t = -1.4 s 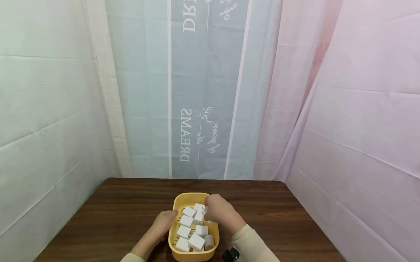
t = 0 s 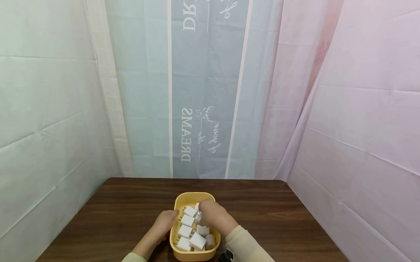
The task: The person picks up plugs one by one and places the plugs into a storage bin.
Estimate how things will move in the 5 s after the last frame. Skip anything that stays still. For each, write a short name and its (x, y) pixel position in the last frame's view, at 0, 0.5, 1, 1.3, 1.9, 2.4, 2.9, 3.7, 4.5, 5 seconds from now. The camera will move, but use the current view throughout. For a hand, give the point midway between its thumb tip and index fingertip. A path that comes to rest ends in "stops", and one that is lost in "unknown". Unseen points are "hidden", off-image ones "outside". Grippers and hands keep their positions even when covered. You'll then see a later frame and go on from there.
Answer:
right hand: (203, 224) (203, 225) (203, 225) (202, 223) (203, 217) (209, 220) (218, 226) (233, 241) (244, 256) outside

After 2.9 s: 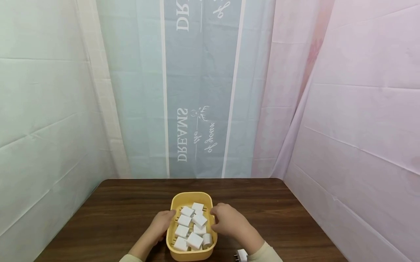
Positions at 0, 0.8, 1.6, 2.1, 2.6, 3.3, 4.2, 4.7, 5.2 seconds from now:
white plug adapter: (243, 255) (243, 255) (243, 255) (243, 255) (242, 255) (242, 255) (239, 248) (233, 241) (228, 232)
right hand: (215, 225) (229, 239) (240, 254) (246, 261) outside outside (242, 254) (235, 245) (229, 237)

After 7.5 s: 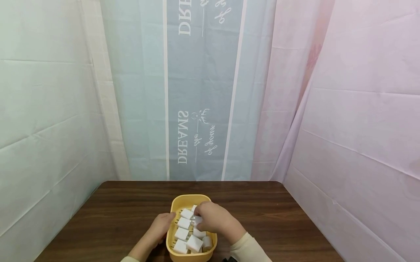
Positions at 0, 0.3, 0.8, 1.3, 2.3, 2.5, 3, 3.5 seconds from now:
white plug adapter: (199, 221) (196, 220) (192, 222) (188, 224) (181, 228) stops
right hand: (200, 228) (196, 225) (191, 226) (189, 229) (185, 233) stops

